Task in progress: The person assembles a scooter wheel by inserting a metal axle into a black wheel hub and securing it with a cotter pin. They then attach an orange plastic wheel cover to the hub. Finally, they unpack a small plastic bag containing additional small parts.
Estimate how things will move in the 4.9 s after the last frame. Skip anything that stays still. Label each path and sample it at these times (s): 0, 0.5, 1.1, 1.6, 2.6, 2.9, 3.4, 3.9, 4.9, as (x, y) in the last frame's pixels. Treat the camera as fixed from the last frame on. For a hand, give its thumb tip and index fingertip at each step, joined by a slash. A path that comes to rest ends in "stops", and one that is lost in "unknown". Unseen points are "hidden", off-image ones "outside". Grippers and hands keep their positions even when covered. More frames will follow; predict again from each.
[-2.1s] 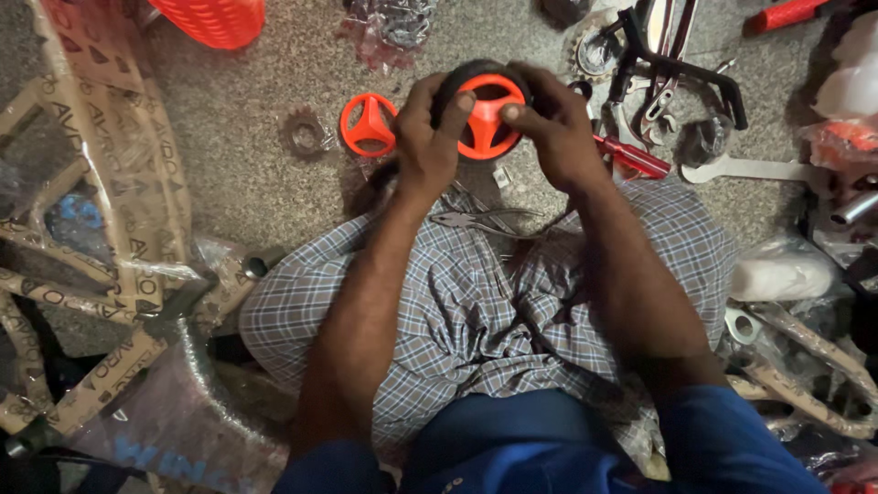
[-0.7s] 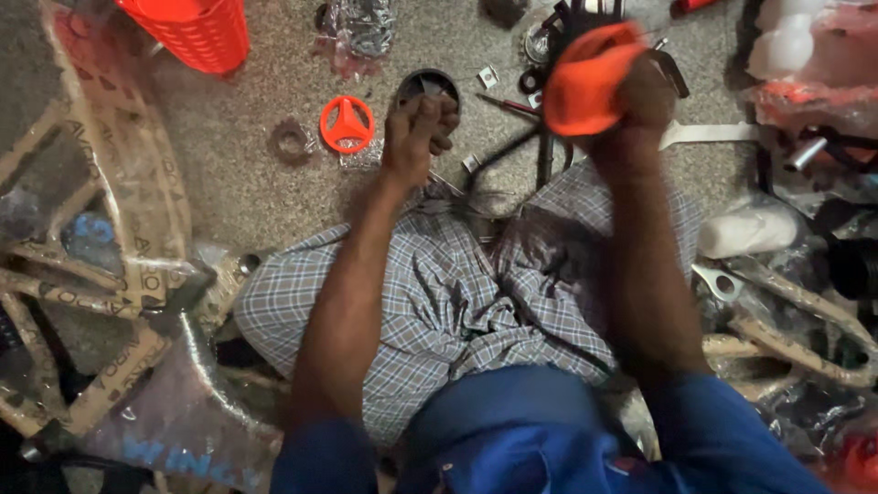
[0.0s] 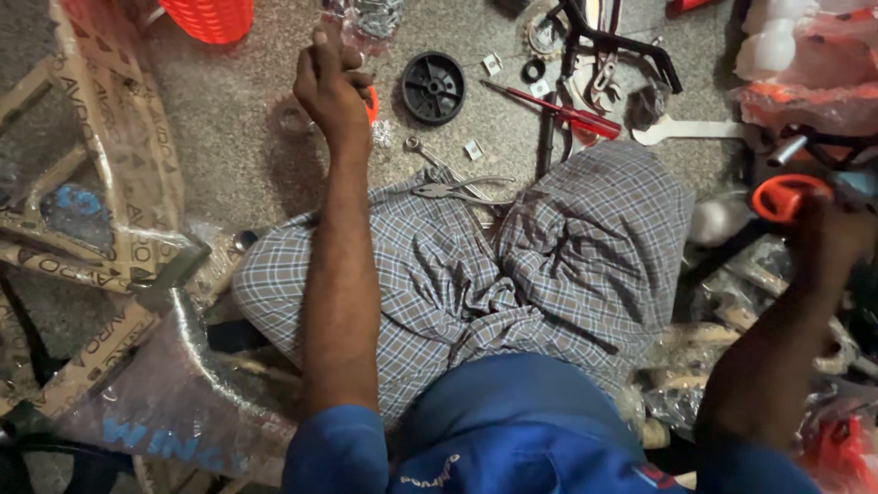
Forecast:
training wheel with orange cover and bracket: (792, 200) (784, 224) stops
black plastic wheel hub: (432, 88) (432, 88) (432, 88) (423, 83) (459, 141) (459, 141) (459, 141) (459, 141) (465, 152)
black metal bracket with axle: (624, 44) (615, 37) (570, 18) (356, 62) (383, 54) (400, 63) (416, 66) (426, 58) (436, 66)
left hand: (316, 35)/(341, 51) (330, 35)/(346, 47) (429, 55)/(423, 47) (345, 24)/(356, 31) (399, 40)/(401, 56) (415, 51)/(411, 75) (430, 70)/(416, 80) (442, 71)/(430, 81) (452, 76)/(445, 87)
right hand: (821, 193)/(823, 191) (606, 36)/(617, 10) (571, 37)/(573, 21) (455, 85)/(463, 72) (469, 108)/(468, 100) (447, 76)/(449, 71) (471, 33)/(479, 31) (452, 35)/(459, 23) (481, 142)/(490, 131)

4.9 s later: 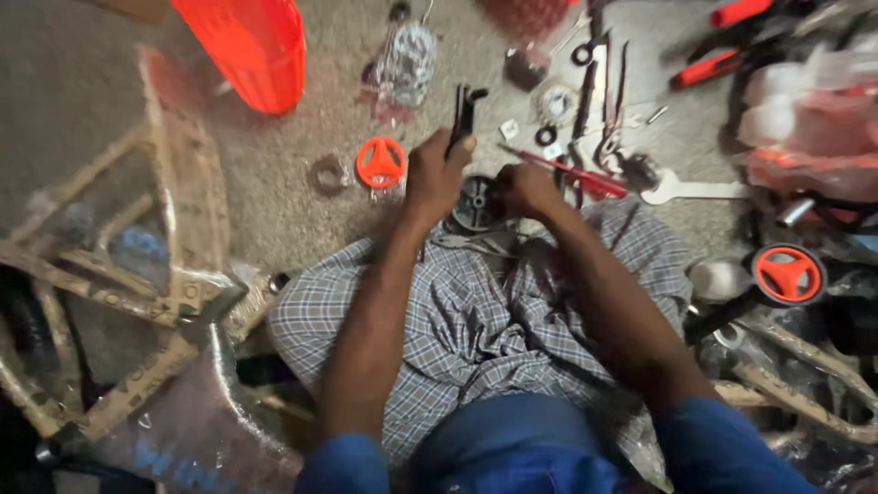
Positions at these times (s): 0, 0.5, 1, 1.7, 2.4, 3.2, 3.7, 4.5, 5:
black plastic wheel hub: (479, 203) (500, 226) (530, 381) (482, 391) (560, 391) (356, 86) (405, 101) (434, 147) (443, 152)
black metal bracket with axle: (457, 134) (476, 317) (468, 367) (450, 354) (483, 373) (387, 189) (386, 169) (399, 198) (399, 207)
left hand: (469, 141)/(463, 149) (487, 332)/(473, 322) (473, 379)/(465, 359) (452, 388)/(444, 367) (508, 384)/(501, 370) (390, 131)/(400, 127) (423, 136)/(421, 131) (444, 173)/(441, 164) (451, 175)/(442, 173)
right hand: (493, 195)/(501, 186) (522, 195)/(527, 186) (547, 359)/(557, 304) (509, 373)/(524, 320) (587, 381)/(605, 354) (480, 150)/(473, 136) (476, 153)/(483, 147) (465, 140)/(473, 134) (464, 148)/(475, 137)

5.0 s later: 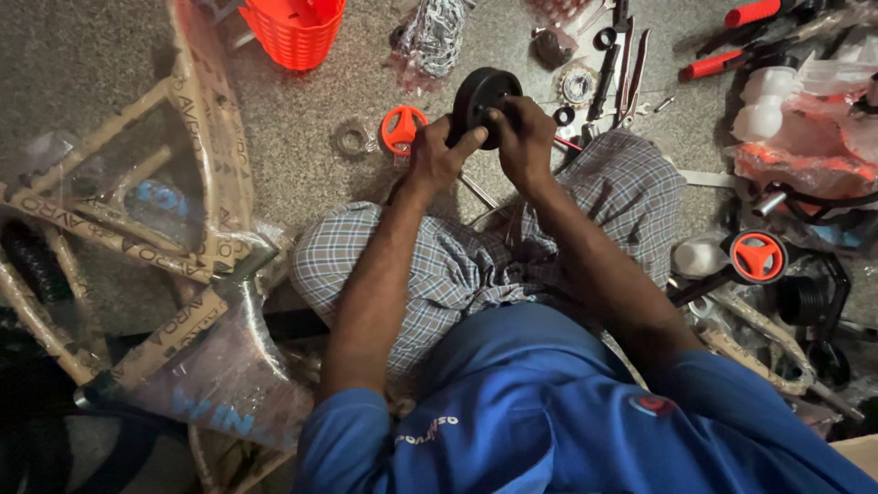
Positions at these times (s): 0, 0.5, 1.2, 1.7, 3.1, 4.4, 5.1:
black plastic wheel hub: (487, 107) (487, 105) (452, 87) (457, 84) (462, 92) stops
black metal bracket with axle: (428, 162) (415, 172) (404, 166) (396, 162) stops
small metal washer: (488, 113) (490, 110) (455, 88) (461, 84) hidden hidden hidden
left hand: (484, 133)/(470, 133) (485, 134)/(471, 130) (447, 106)/(449, 105) (463, 110)/(437, 114) (472, 117)/(442, 116) stops
right hand: (495, 110)/(505, 100) (494, 114)/(501, 104) (533, 97)/(535, 88) (511, 87)/(518, 83) (473, 90)/(471, 75) stops

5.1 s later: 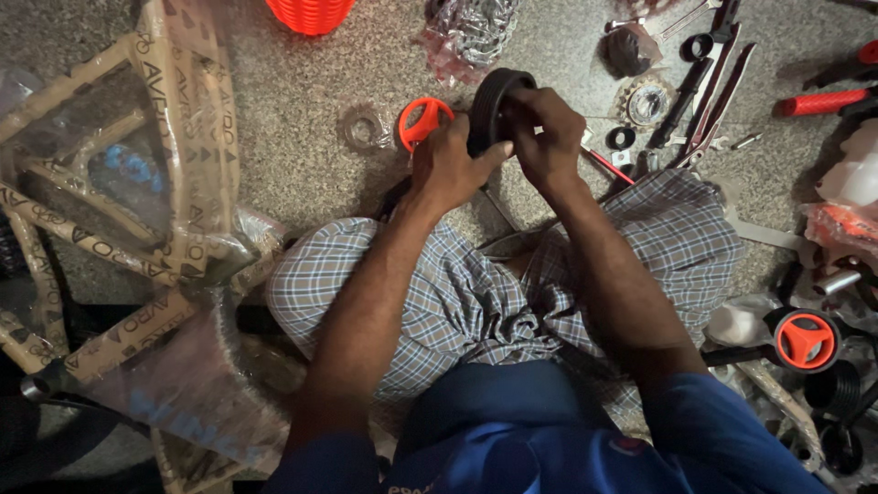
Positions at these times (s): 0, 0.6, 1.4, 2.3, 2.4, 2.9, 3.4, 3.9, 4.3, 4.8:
black plastic wheel hub: (501, 110) (502, 112) (494, 112) (499, 107) (497, 107) (494, 119) (481, 131) (485, 134) (485, 135) (492, 146)
small metal washer: hidden hidden hidden (501, 108) (498, 108) (494, 121) (480, 133) (483, 135) (486, 137) (492, 147)
left hand: (510, 148)/(473, 138) (504, 136)/(473, 141) (490, 145)/(471, 135) (487, 143)/(488, 136) (486, 140)/(489, 134) (472, 125)/(481, 118) (463, 126)/(466, 124) (469, 125)/(468, 127) (473, 120)/(470, 130) (480, 155)/(476, 123)
right hand: (518, 108)/(518, 95) (515, 114)/(520, 103) (516, 126)/(500, 99) (516, 118)/(540, 89) (515, 118)/(539, 91) (506, 125)/(534, 97) (494, 134)/(514, 84) (501, 134)/(514, 90) (506, 128)/(514, 108) (506, 136)/(513, 111)

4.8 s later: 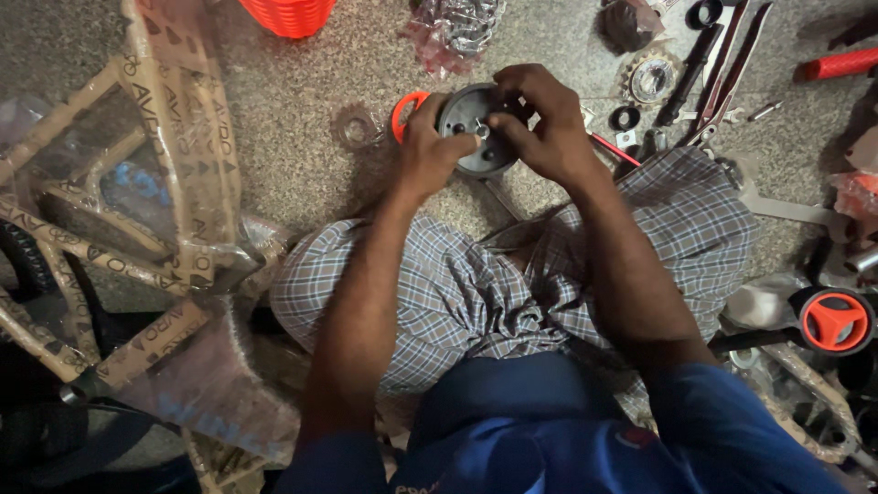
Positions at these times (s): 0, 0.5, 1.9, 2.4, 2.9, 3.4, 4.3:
black plastic wheel hub: (481, 130) (481, 145) (466, 122) stops
small metal washer: (481, 132) hidden (466, 123) stops
left hand: (470, 141)/(465, 107) (476, 153)/(473, 108) (458, 114)/(447, 95) stops
right hand: (493, 120)/(499, 93) (493, 142)/(476, 126) (499, 140)/(496, 128) (492, 142)/(491, 131) (490, 142)/(490, 127) (489, 139)/(491, 128) (484, 126)/(495, 115)

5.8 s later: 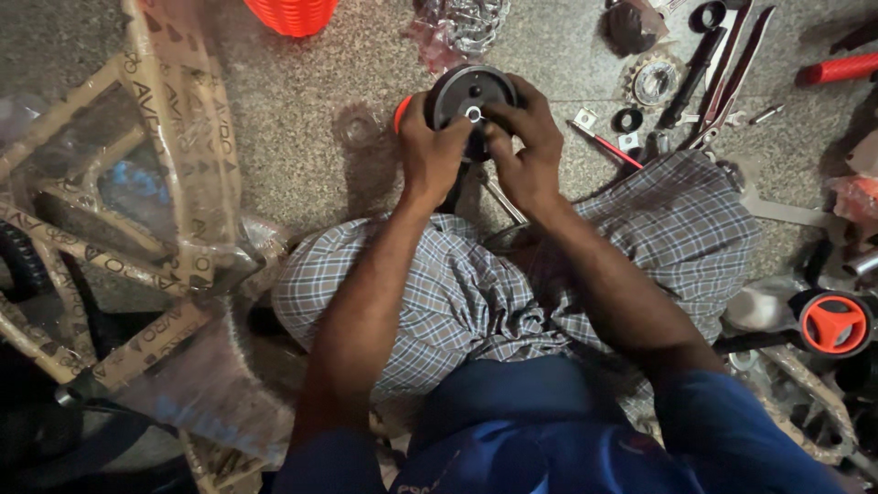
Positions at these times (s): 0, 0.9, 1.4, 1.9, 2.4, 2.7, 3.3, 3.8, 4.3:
black plastic wheel hub: (472, 113) (480, 123) (478, 125) (477, 120) (471, 115) (479, 125) stops
small metal washer: (473, 114) (480, 124) (478, 126) (477, 123) (472, 117) (479, 127) stops
right hand: (491, 132)/(489, 105) (505, 122)/(509, 108) (512, 121)/(520, 95) (511, 120)/(522, 85) (501, 143)/(521, 101) (502, 147)/(519, 89) (499, 149)/(513, 91) (493, 138)/(512, 86) (493, 142)/(511, 88)

